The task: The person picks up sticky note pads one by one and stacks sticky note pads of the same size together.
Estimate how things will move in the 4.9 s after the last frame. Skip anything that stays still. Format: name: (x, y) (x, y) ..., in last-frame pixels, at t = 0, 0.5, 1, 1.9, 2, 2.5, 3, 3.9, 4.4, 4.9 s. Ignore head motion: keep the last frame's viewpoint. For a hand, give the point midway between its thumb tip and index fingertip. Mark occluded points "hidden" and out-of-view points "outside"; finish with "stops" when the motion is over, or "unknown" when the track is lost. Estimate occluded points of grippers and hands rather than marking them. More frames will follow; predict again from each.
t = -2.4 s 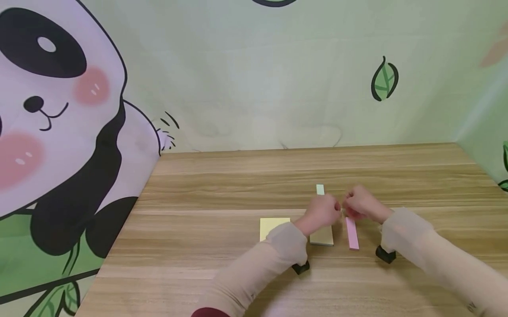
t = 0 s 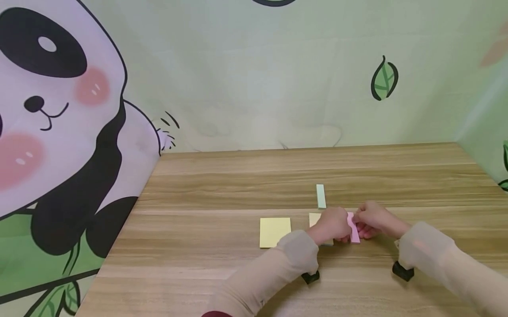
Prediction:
narrow pink sticky note pad: (353, 227) (352, 227) (352, 227) (352, 227) (352, 227) (353, 227) (346, 214) (328, 197) (323, 194) (321, 195)
left hand: (336, 229) (337, 235) (336, 236) (332, 250) (332, 251) (331, 253) (328, 253) (303, 229) stops
right hand: (342, 218) (344, 220) (342, 218) (340, 217) (340, 216) (340, 217) (335, 204) (320, 190) (314, 187) (312, 187)

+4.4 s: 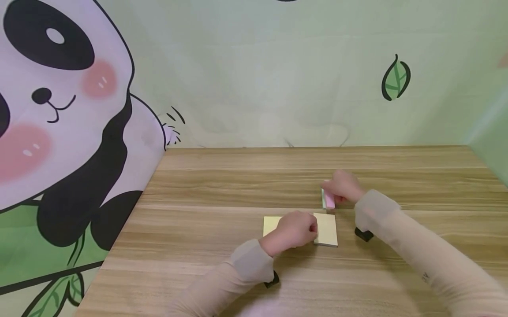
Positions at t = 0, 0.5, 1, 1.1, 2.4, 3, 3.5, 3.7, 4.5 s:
left hand: (306, 230) (307, 230) (307, 231) (307, 230) (310, 200) (312, 204) (315, 203) (315, 203) (315, 197)
right hand: (319, 188) (317, 187) (317, 187) (317, 187) (324, 196) (326, 202) (324, 203) (323, 204) (321, 191)

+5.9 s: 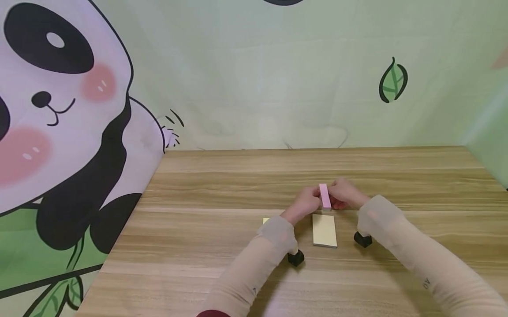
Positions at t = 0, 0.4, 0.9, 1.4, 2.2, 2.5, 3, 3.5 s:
right hand: (318, 191) (321, 198) (321, 199) (322, 200) (322, 201) (322, 201) (325, 210) (324, 207)

